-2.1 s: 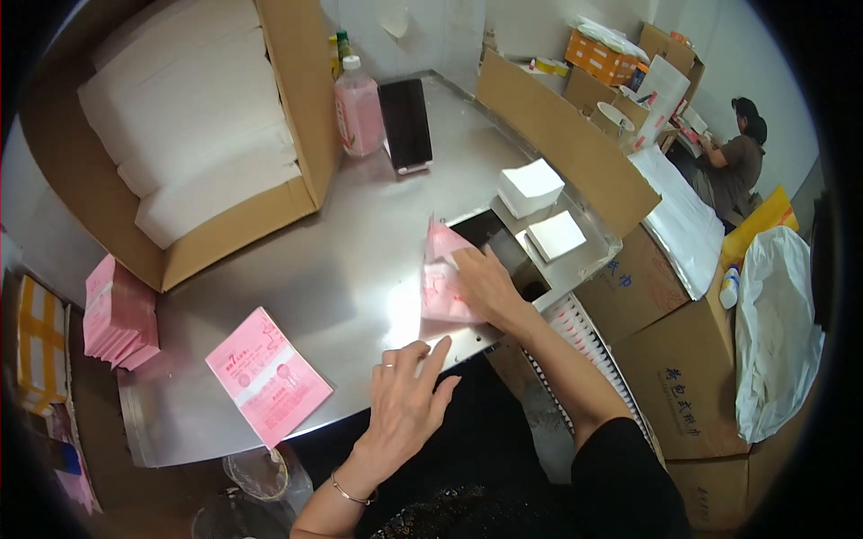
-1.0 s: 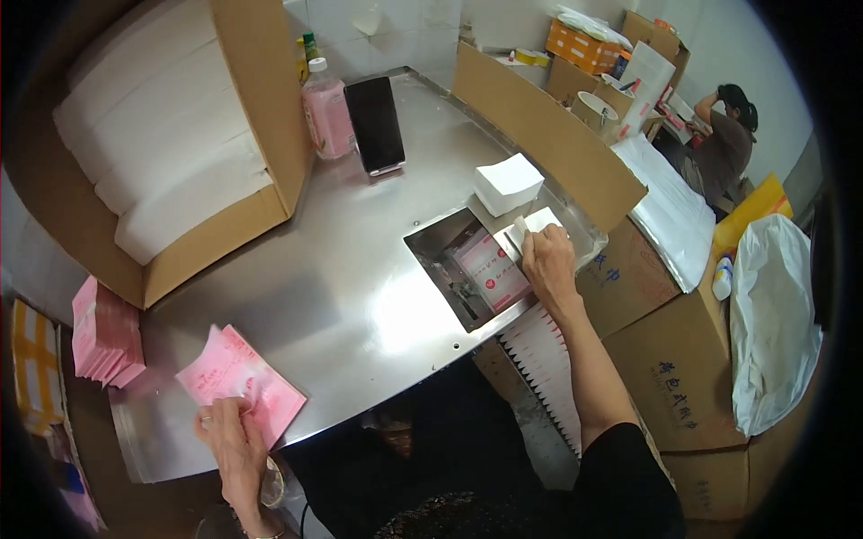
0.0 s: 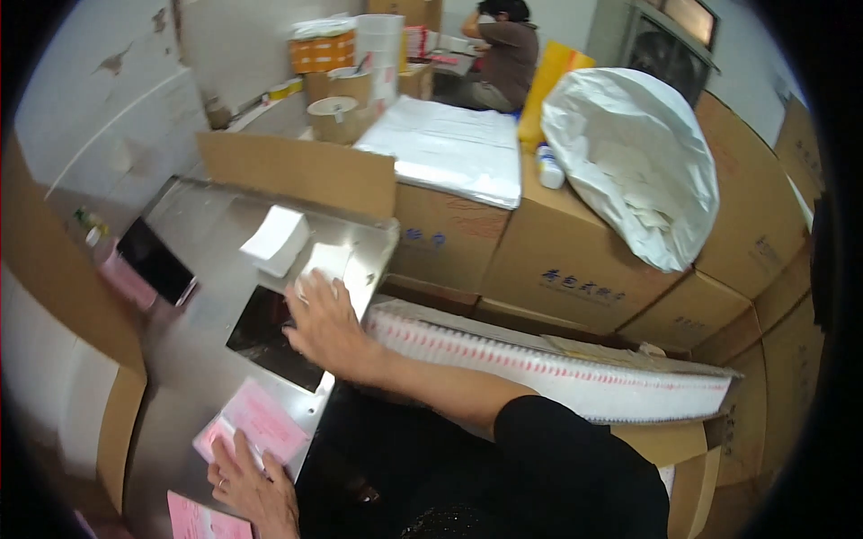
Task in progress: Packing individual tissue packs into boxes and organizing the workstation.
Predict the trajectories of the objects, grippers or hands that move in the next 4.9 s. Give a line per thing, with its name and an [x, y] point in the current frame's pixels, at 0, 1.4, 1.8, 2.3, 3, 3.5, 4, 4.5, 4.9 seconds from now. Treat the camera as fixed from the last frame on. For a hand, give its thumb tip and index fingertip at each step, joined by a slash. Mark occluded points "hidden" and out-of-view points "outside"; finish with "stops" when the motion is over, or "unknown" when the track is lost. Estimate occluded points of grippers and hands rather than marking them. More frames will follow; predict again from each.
pink tissue wrapper: [251, 429] [261, 425] [268, 417] [285, 326] hidden hidden hidden hidden hidden
pink tissue wrapper: [206, 520] [206, 520] [206, 520] [206, 520] [210, 505] [280, 425] [267, 434] [264, 418] [269, 423]
white tissue stack: [275, 240] [272, 238] [262, 248] [262, 248] [316, 253] [306, 265] [306, 265] [316, 257] [300, 273]
left hand: [274, 461]/[236, 444] [290, 446]/[264, 435] [293, 456]/[242, 421] outside/[255, 537] [243, 521]/[233, 510] [296, 454]/[275, 442] [286, 453]/[243, 427] [292, 439]/[254, 431] [292, 458]/[257, 427]
right hand: [295, 335]/[298, 314] [291, 244]/[274, 229] [278, 426]/[265, 418] [272, 301]/[268, 279] [314, 272]/[315, 257] [300, 334]/[278, 320] [289, 402]/[271, 389] [322, 267]/[328, 262] [319, 446]/[288, 450]

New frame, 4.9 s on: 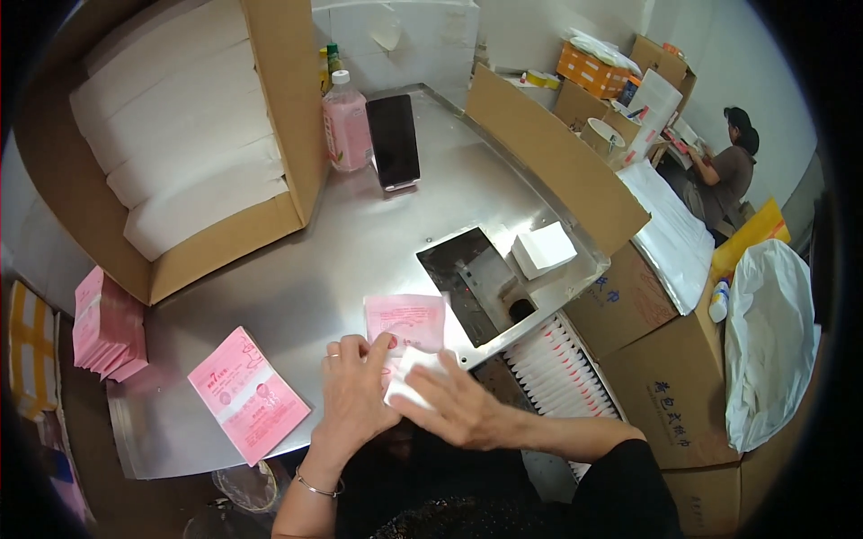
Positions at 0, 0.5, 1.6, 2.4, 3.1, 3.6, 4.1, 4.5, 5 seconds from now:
pink tissue wrapper: [403, 344] [464, 290] hidden hidden hidden hidden hidden hidden hidden
pink tissue wrapper: [249, 393] [249, 393] [390, 335] [393, 333] [392, 337] [402, 346] [411, 306] [489, 298] [489, 298]
pink tissue wrapper: hidden hidden [251, 399] [251, 399] [251, 399] [251, 399] [251, 399] [246, 387] [287, 374]
left hand: [398, 385]/[394, 340] [352, 426]/[362, 408] [406, 375]/[389, 331] [405, 371]/[371, 340] [405, 367]/[369, 340] [400, 370]/[381, 350] [396, 396]/[387, 339] [277, 435]/[273, 418] [295, 411]/[297, 390]
right hand: [434, 392]/[411, 378] [480, 296]/[486, 296] [396, 359]/[390, 347] [535, 257]/[535, 255] [541, 257]/[536, 257] [538, 264]/[536, 242] [411, 305]/[405, 291] [511, 271]/[515, 271] [539, 253]/[538, 252]

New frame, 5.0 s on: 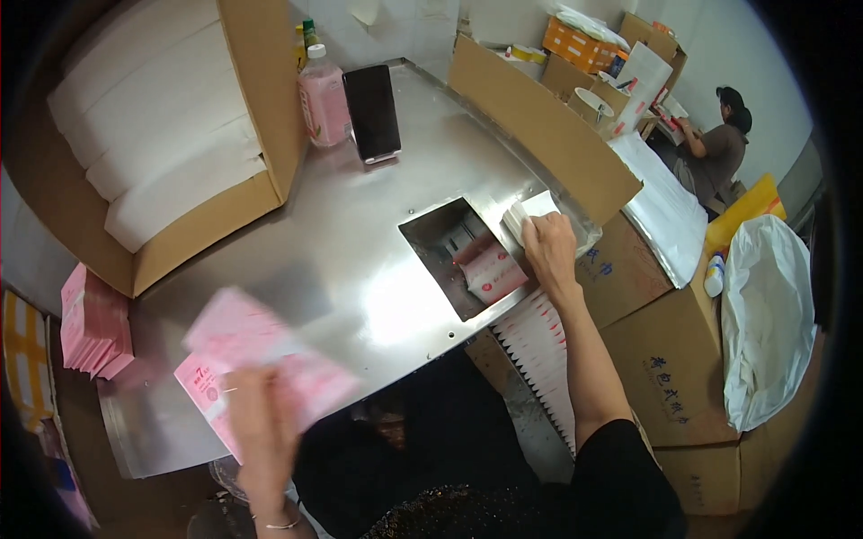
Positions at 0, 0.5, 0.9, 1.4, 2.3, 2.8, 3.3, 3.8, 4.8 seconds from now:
pink tissue wrapper: [270, 357] [375, 325] [364, 335] [384, 320] [375, 322] [456, 274] [491, 264] hidden hidden
pink tissue wrapper: hidden [232, 390] [232, 390] [232, 390] [232, 390] [232, 390] [223, 373] [359, 328] [352, 335]
left hand: [280, 396]/[281, 374] [387, 382]/[363, 331] [384, 364]/[357, 318] [410, 363]/[365, 321] [385, 373]/[363, 314] [308, 413]/[306, 398] [236, 395]/[228, 377] [386, 380]/[350, 328] [375, 371]/[340, 336]
right hand: [529, 225]/[528, 225] [398, 386]/[380, 363] [447, 290]/[446, 272] [525, 226]/[528, 232] [378, 351]/[364, 331] [477, 257]/[481, 247] [525, 232]/[521, 215] [380, 358]/[368, 333] [326, 241]/[304, 237]

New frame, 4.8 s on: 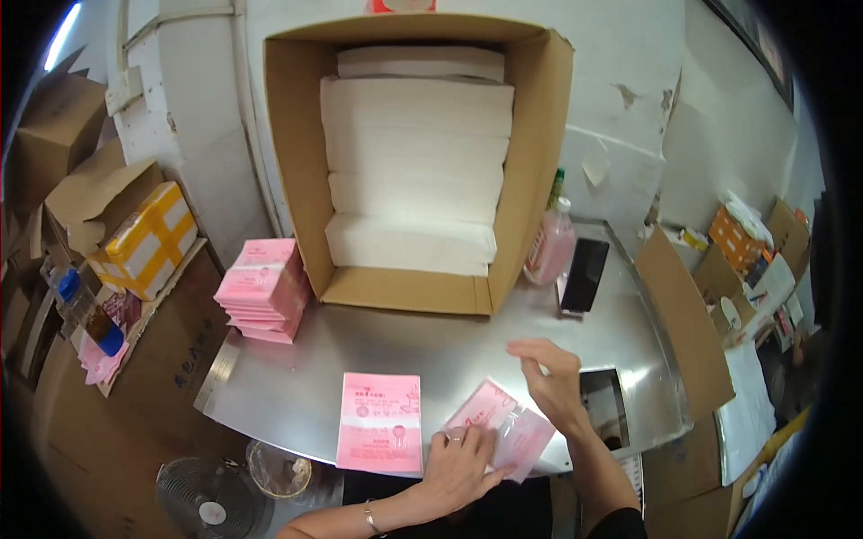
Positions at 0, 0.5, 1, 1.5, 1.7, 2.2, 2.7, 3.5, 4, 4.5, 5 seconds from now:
long white tissue block: [417, 108] [415, 99] [410, 101] [408, 98] [402, 100] [535, 322] [539, 341] [514, 334] [506, 333] stops
left hand: [500, 460]/[492, 425] [367, 149]/[328, 112] [375, 112]/[326, 82] [372, 114]/[333, 83] [349, 133]/[306, 86] [459, 357]/[434, 305] [468, 359]/[446, 322] [441, 341]/[416, 306] [459, 364]/[442, 311] [450, 356]/[444, 318] [436, 330]/[431, 325]
right hand: [529, 359]/[518, 350] [469, 117]/[507, 98] [461, 107]/[500, 86] [460, 111]/[491, 89] [468, 131]/[503, 103] [570, 338]/[598, 312] [580, 352]/[596, 323] [606, 378]/[613, 346] [607, 353]/[619, 331] [569, 347]/[581, 339] [557, 347]/[565, 332]

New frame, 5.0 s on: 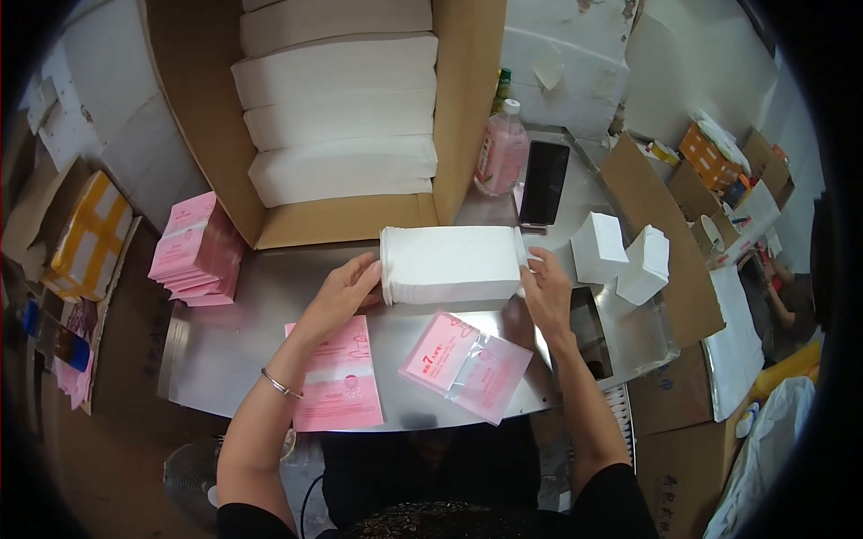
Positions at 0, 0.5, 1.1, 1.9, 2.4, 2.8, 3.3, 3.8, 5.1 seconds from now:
pink tissue wrapper: [465, 367] [465, 367] [465, 367] [465, 367] [465, 367] [456, 359] [481, 351] [484, 358] [578, 342]
pink tissue wrapper: [334, 373] [334, 373] [334, 373] [334, 373] [334, 373] [334, 373] [334, 373] [334, 373] [334, 355]
long white tissue block: [450, 264] [435, 248] hidden hidden hidden hidden hidden hidden hidden
white tissue stack: [643, 264] [643, 264] [644, 256] [660, 327] [656, 316] stops
white tissue stack: [599, 248] [599, 248] [599, 248] [639, 299] [642, 283] stops
white tissue stack: hidden [467, 252] [551, 241] [623, 262] [631, 249] stops
white tissue stack: hidden [409, 243] [457, 255] [605, 233] [613, 221] stops
single white tissue: hidden hidden hidden hidden [660, 305] [695, 383] hidden hidden hidden
left hand: [378, 263]/[377, 256] [436, 267]/[380, 231] [451, 261]/[437, 235] [602, 226]/[588, 225] [559, 312]/[552, 301] [457, 381]/[456, 355] [468, 390]/[463, 348] [487, 405]/[469, 367] [336, 370]/[326, 350]
right hand: [521, 270]/[529, 252] [454, 289]/[467, 257] [627, 268]/[645, 254] [660, 347]/[659, 333] [644, 329]/[649, 320] [715, 411]/[708, 411] [709, 420]/[711, 415] [640, 313]/[642, 316] [634, 323]/[643, 315]

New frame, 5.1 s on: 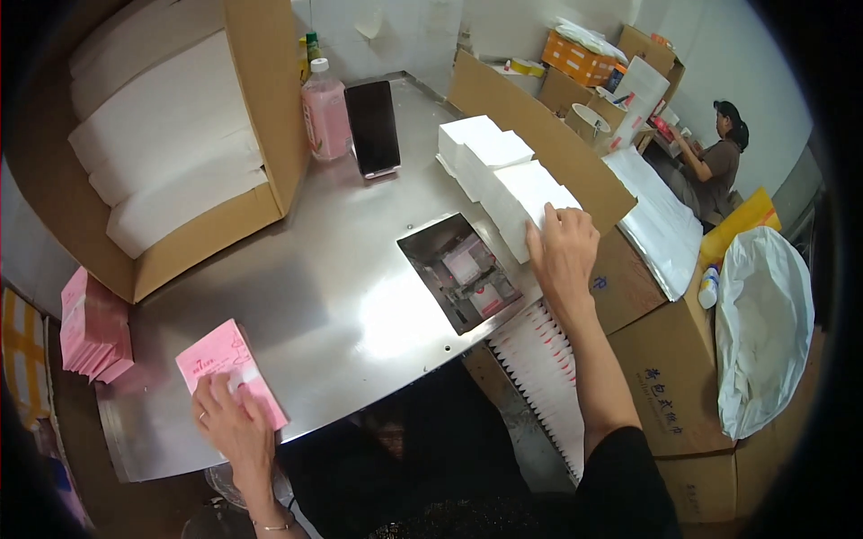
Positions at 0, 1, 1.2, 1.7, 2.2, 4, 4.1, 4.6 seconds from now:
pink tissue wrapper: [231, 377] [387, 332] [371, 341] [398, 338] [420, 344] [485, 278] [485, 278] hidden
pink tissue wrapper: hidden [242, 371] [242, 371] [242, 371] [242, 371] [234, 357] [271, 343] [404, 347]
left hand: [241, 391]/[224, 375] [402, 375]/[369, 326] [378, 364]/[366, 327] [401, 372]/[380, 340] [412, 379]/[398, 329] [238, 395]/[237, 376] [277, 375]/[273, 356] [402, 376]/[391, 351]
right hand: [530, 235]/[537, 224] [380, 353]/[370, 336] [496, 260]/[500, 241] [543, 229]/[544, 216] [407, 291]/[388, 259] [536, 224]/[540, 225] [539, 225]/[539, 222] [457, 302]/[447, 269]

